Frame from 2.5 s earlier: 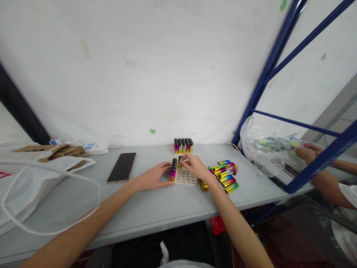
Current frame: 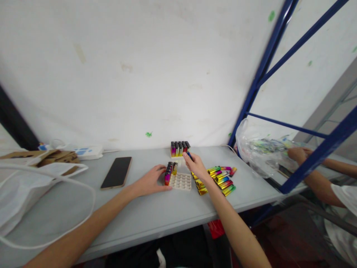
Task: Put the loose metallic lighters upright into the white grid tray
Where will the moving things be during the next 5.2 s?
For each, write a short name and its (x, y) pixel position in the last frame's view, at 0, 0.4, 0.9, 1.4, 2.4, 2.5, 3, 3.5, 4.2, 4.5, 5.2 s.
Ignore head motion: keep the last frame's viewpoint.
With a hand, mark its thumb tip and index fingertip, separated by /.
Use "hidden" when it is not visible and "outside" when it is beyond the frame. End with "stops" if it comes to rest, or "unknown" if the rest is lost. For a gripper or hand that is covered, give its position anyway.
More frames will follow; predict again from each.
blue-gold metallic lighter: (190, 156) (192, 158) (181, 171) (176, 169) (174, 170) (174, 170) (174, 170) (174, 170) (174, 170) hidden hidden
green-gold metallic lighter: hidden hidden hidden hidden (198, 170) (197, 170) (199, 154) (192, 157) (180, 171) (174, 172) (174, 173)
right hand: (183, 153)/(188, 162) (185, 155)/(190, 163) (176, 165)/(182, 171) (175, 171)/(180, 176) (203, 172)/(200, 168) (202, 171)/(199, 168) (198, 149)/(195, 149) (184, 154)/(188, 162) (175, 165)/(181, 170) (173, 173)/(178, 177) (202, 172)/(199, 169)

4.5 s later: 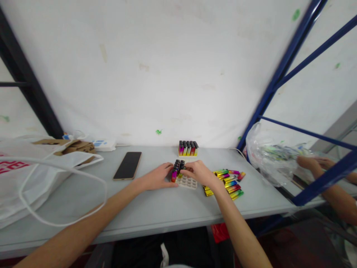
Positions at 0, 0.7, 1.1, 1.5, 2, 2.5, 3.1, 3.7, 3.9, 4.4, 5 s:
magenta-gold metallic lighter: hidden hidden (201, 159) (202, 159) (199, 159) (190, 172) (181, 173) stops
green-gold metallic lighter: hidden hidden hidden hidden hidden hidden hidden hidden hidden (215, 169) (210, 155)
right hand: (181, 171)/(185, 175) (209, 173)/(206, 170) (203, 162)/(202, 162) (200, 150)/(198, 155) (192, 155)/(197, 163) (184, 169)/(188, 174) (181, 172)/(185, 176) (179, 175)/(185, 176) (188, 174)/(191, 176) (215, 173)/(210, 169) (212, 152)/(211, 151)

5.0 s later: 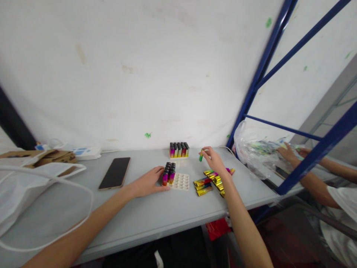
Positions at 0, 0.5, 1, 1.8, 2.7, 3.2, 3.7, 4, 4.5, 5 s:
green-gold metallic lighter: (201, 156) (193, 159) (188, 156) (187, 160) (180, 175) (171, 180) stops
pile of loose metallic lighters: (213, 182) (213, 182) (213, 182) (213, 182) (213, 182) (213, 182) (213, 182) (213, 182) (214, 180) (207, 175)
right hand: (202, 152)/(201, 151) (189, 153)/(192, 153) (186, 155)/(184, 153) (186, 151)/(189, 164) (174, 171)/(178, 173) (169, 180)/(176, 183) (207, 169)/(205, 167) (224, 170)/(223, 163) (210, 181)/(208, 170) (202, 170)/(199, 164)

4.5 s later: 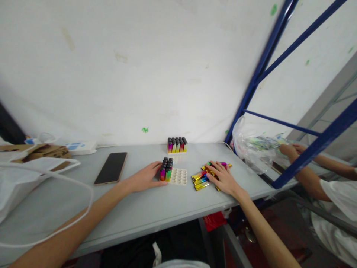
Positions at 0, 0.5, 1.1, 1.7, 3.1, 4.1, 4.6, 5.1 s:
blue-gold metallic lighter: hidden hidden (197, 175) (194, 167) (183, 157) (176, 164) stops
pile of loose metallic lighters: (212, 175) (205, 170) (208, 167) stops
right hand: (207, 176)/(205, 165) (200, 165)/(196, 159) (199, 174)/(195, 172) (197, 171)/(195, 168) (181, 149)/(181, 164) (174, 161)/(177, 159) (179, 168)/(178, 166) (204, 188)/(201, 184)

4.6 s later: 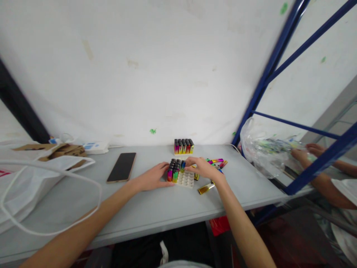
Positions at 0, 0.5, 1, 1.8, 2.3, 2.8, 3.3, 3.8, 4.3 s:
silver-gold metallic lighter: (206, 188) (205, 188) (205, 163) (193, 150) (190, 154) (194, 151) (187, 167) (183, 168) (182, 169)
right hand: (185, 168)/(185, 167) (211, 190)/(208, 185) (200, 166)/(198, 167) (188, 148)/(190, 156) (188, 152)/(191, 161) (191, 149)/(190, 158) (184, 166)/(190, 170) (183, 170)/(187, 174) (188, 165)/(188, 163)

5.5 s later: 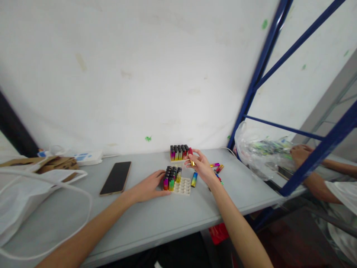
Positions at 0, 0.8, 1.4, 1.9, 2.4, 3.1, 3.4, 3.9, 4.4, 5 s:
red-gold metallic lighter: (191, 157) (194, 161) (189, 169) (178, 177) stops
blue-gold metallic lighter: (194, 179) (194, 179) (194, 179) (194, 179) (193, 178) (193, 176) (190, 166) (193, 160) (188, 162) (180, 181)
right hand: (189, 156)/(190, 152) (188, 156)/(192, 165) (182, 171)/(186, 174) (177, 182)/(182, 184) (177, 183)/(186, 186) (189, 176)/(189, 169) (186, 162)/(185, 163) (186, 156)/(190, 166) (182, 159)/(181, 165) (178, 178)/(179, 177)

